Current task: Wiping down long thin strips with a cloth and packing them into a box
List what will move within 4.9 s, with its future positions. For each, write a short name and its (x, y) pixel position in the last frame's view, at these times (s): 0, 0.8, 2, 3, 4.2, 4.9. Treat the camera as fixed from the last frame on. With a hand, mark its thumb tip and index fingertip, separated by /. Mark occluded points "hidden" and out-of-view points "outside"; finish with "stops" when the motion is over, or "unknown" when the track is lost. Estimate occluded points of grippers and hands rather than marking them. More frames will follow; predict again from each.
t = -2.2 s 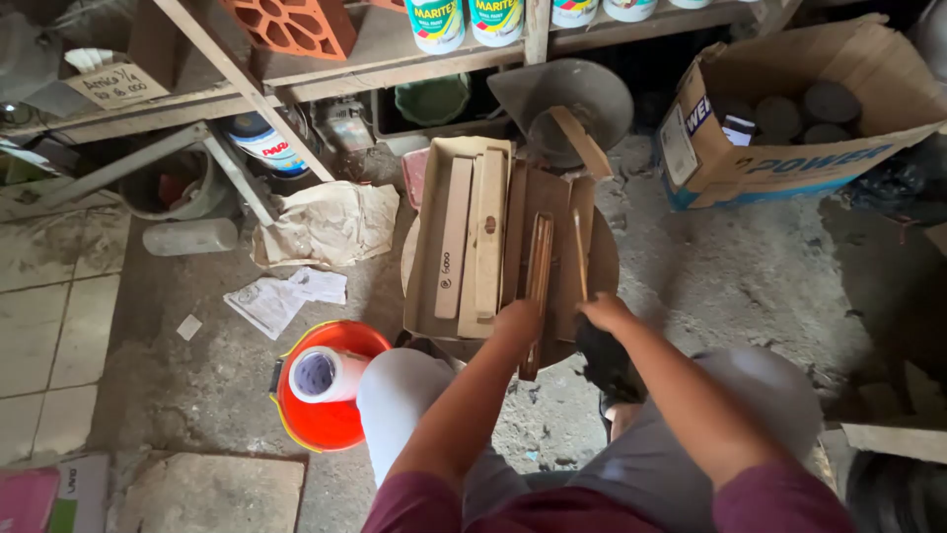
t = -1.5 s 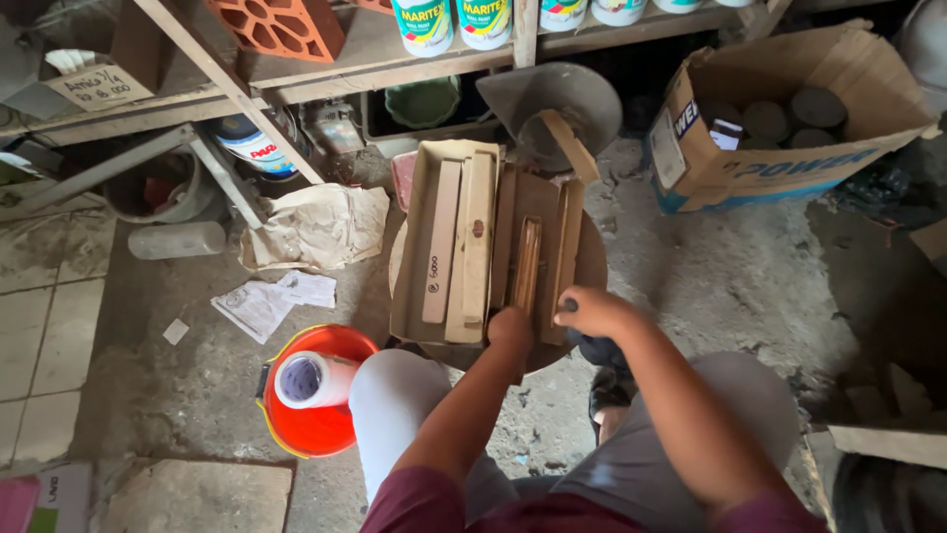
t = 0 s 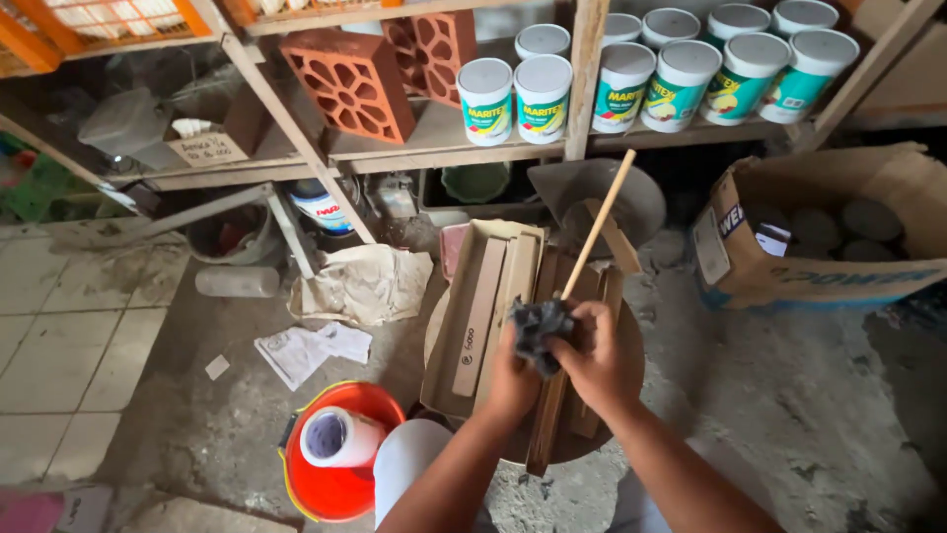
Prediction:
dark grey cloth: (542, 332) (552, 347) (757, 282) (710, 295) (602, 352) (574, 357)
long thin wooden paintbrush: (589, 246) (610, 273) (651, 348) (628, 340) (463, 276) (493, 251)
left hand: (543, 339)/(531, 319) (543, 346)/(541, 339) (570, 384)/(576, 375) (575, 372)/(584, 366) (484, 301)/(490, 293) (533, 315)/(532, 312)
right hand: (540, 342)/(568, 320) (541, 311)/(575, 291) (806, 254)/(781, 285) (721, 259)/(728, 258) (577, 371)/(578, 339) (555, 362)/(563, 350)

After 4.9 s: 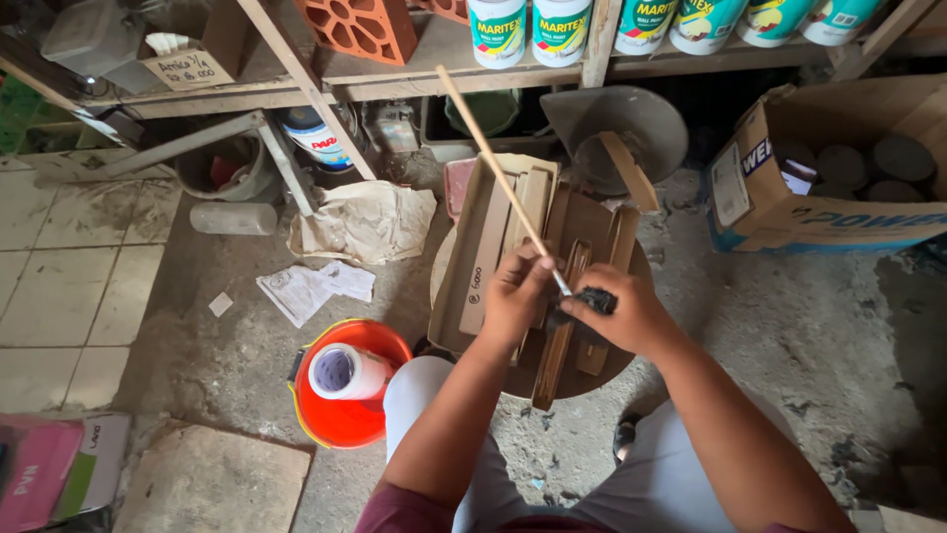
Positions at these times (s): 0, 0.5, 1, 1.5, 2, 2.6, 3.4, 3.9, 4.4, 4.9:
dark grey cloth: (589, 305) (627, 262) (651, 247) (751, 240) (709, 282) (618, 308) (607, 314) (596, 325) (640, 317) (706, 241)
long thin wooden paintbrush: (507, 188) (572, 177) (661, 237) (634, 273) (679, 257) (606, 287) (610, 273) hidden hidden hidden
left hand: (548, 259)/(546, 256) (570, 281)/(568, 264) (598, 323)/(579, 310) (563, 312)/(575, 295) (562, 301)/(555, 282) (558, 307)/(563, 286) (555, 356)/(568, 342) (556, 361)/(555, 366) (537, 347)/(536, 346) (559, 316)/(548, 317)
right hand: (568, 309)/(577, 297) (599, 255)/(617, 223) (632, 219)/(676, 204) (747, 216)/(760, 212) (684, 261)/(694, 257) (609, 341)/(598, 321) (588, 339)/(595, 342) (586, 336)/(586, 339) (634, 328)/(621, 292) (682, 224)/(705, 213)

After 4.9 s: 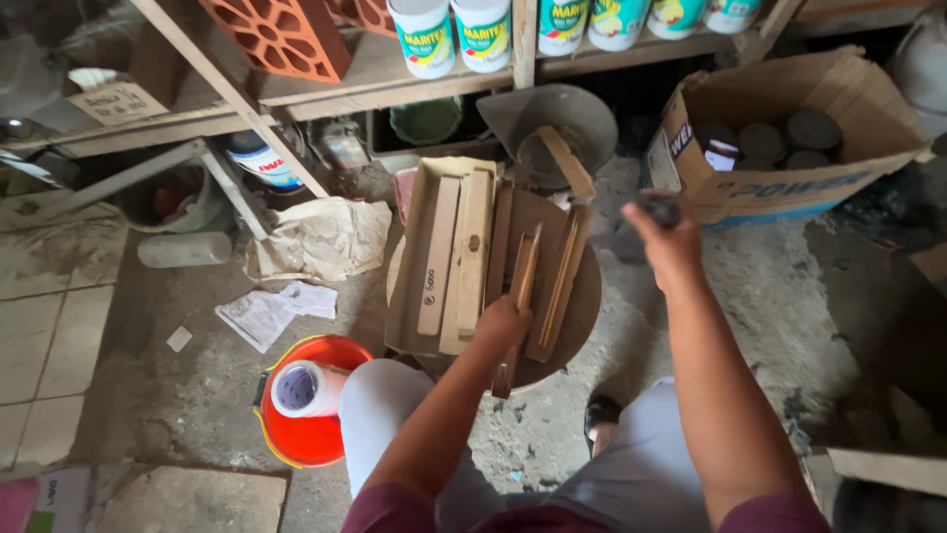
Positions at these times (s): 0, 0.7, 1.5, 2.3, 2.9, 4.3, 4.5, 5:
dark grey cloth: (648, 222) (585, 194) (525, 249) (503, 309) (519, 331) (552, 249) (581, 224) (553, 250)
long thin wooden paintbrush: (521, 301) (567, 237) (537, 215) (490, 282) (448, 267) (527, 280) (533, 281) (521, 284)
left hand: (525, 311)/(515, 314) (527, 302)/(524, 294) (517, 291)/(510, 272) (471, 248)/(482, 247) (426, 238)/(425, 242) (528, 287)/(532, 286) (531, 292)/(532, 288) (526, 285)/(526, 286)
right hand: (624, 208)/(644, 197) (598, 157)/(606, 160) (509, 232)/(545, 218) (478, 302)/(495, 274) (493, 343)/(510, 307) (520, 248)/(556, 208) (546, 213)/(586, 188) (529, 245)/(554, 213)

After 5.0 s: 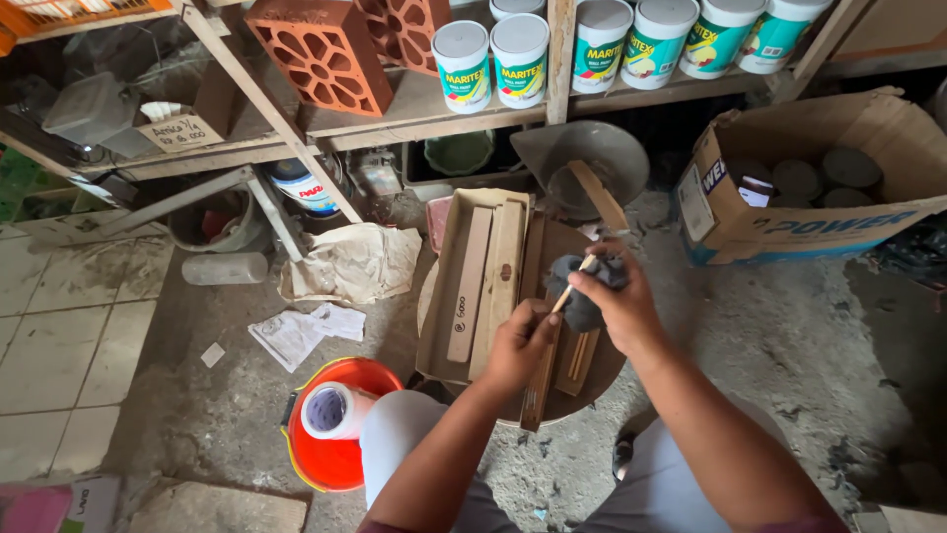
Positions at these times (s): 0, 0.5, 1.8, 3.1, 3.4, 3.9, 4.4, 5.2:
dark grey cloth: (583, 286) (636, 263) (572, 295) (569, 426) (567, 422) (610, 399) (609, 382) (596, 400)
long thin wooden paintbrush: (550, 317) (545, 319) (545, 323) (494, 348) (512, 333) (601, 322) hidden hidden
left hand: (555, 318)/(554, 319) (549, 314)/(550, 315) (553, 313)/(542, 299) (444, 271)/(443, 261) (490, 273)/(469, 256) (560, 332)/(562, 323) (540, 379)/(537, 378) (537, 375)/(539, 353)
right hand: (560, 280)/(585, 250) (609, 234)/(642, 226) (545, 299)/(557, 286) (526, 441)/(528, 427) (532, 409)/(538, 407) (573, 366)/(593, 364) (584, 367)/(600, 354) (564, 407)/(568, 380)

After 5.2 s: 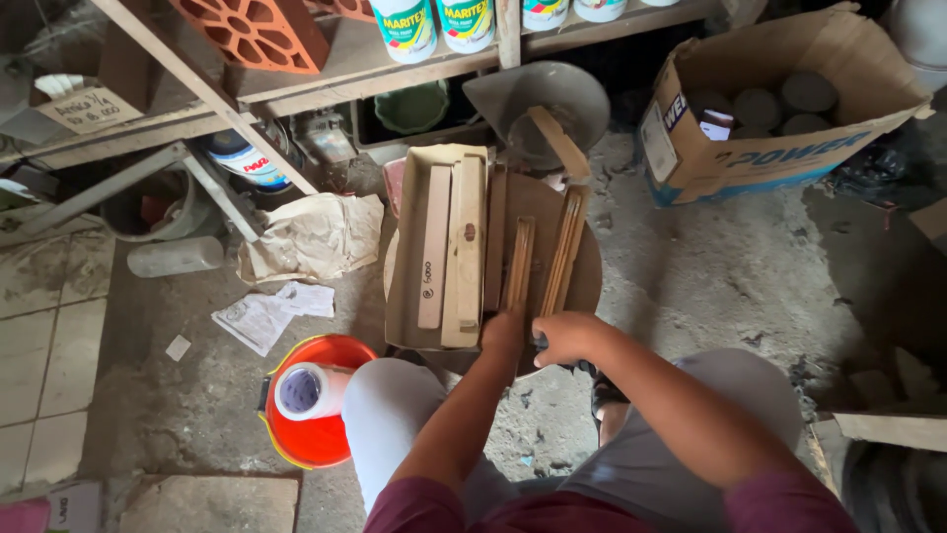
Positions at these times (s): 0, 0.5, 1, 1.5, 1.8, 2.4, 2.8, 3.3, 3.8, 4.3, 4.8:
dark grey cloth: (570, 355) (607, 286) (536, 255) (579, 214) (647, 187) (704, 176) (688, 180) (621, 196) (707, 183) (541, 247) (569, 230)
long thin wooden paintbrush: hidden (514, 300) (546, 213) (577, 238) (601, 255) (576, 269) (573, 267) (584, 253) (550, 271) (527, 223) (561, 213)
left hand: (511, 334)/(511, 312) (516, 323)/(505, 303) (526, 281)/(524, 274) (542, 293)/(538, 286) (551, 310)/(549, 302) (528, 319)/(529, 307) (531, 307)/(531, 295) (548, 305)/(545, 290) (495, 297)/(506, 278) (503, 265)/(484, 256) (534, 297)/(541, 297)
right hand: (539, 365)/(541, 338) (566, 284)/(577, 266) (512, 228)/(532, 225) (584, 175)/(592, 182) (668, 147)/(676, 160) (742, 145)/(744, 152) (654, 156)/(689, 152) (640, 175)/(641, 176) (675, 189)/(692, 183) (507, 247)/(525, 227) (551, 201)/(556, 196)

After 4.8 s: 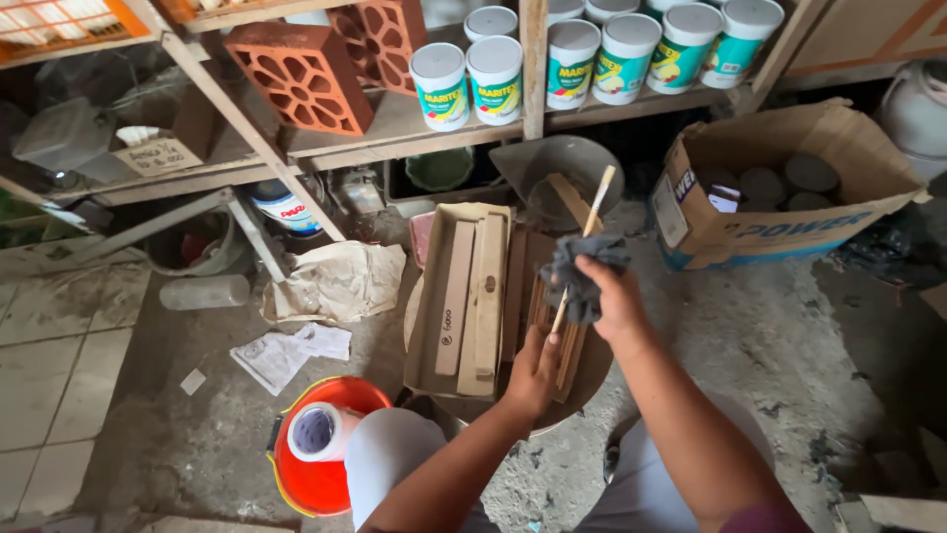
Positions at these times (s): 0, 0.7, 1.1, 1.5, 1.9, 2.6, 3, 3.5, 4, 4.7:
dark grey cloth: (586, 274) (752, 233) (668, 248) (736, 239) (715, 235) (702, 237) (692, 239) (692, 239) (693, 244) (552, 257)
long thin wooden paintbrush: (579, 259) (607, 288) (610, 291) (576, 299) (577, 310) hidden hidden hidden hidden hidden
long thin wooden paintbrush: hidden hidden hidden hidden hidden hidden hidden (536, 330) (535, 337) (532, 291)
left hand: (552, 337)/(559, 338) (566, 354)/(566, 345) (572, 348)/(575, 343) (550, 342)/(549, 338) (563, 344)/(550, 343) (541, 344)/(543, 337) (531, 359)/(533, 347) (538, 355)/(534, 330) (542, 342)/(536, 336) (529, 314)/(530, 300)
right hand: (570, 247)/(575, 244) (780, 208)/(764, 206) (650, 223)/(666, 218) (751, 216)/(761, 218) (727, 218)/(736, 215) (711, 216)/(720, 210) (702, 218)/(712, 213) (702, 217)/(712, 213) (707, 217)/(714, 212) (548, 236)/(558, 237)

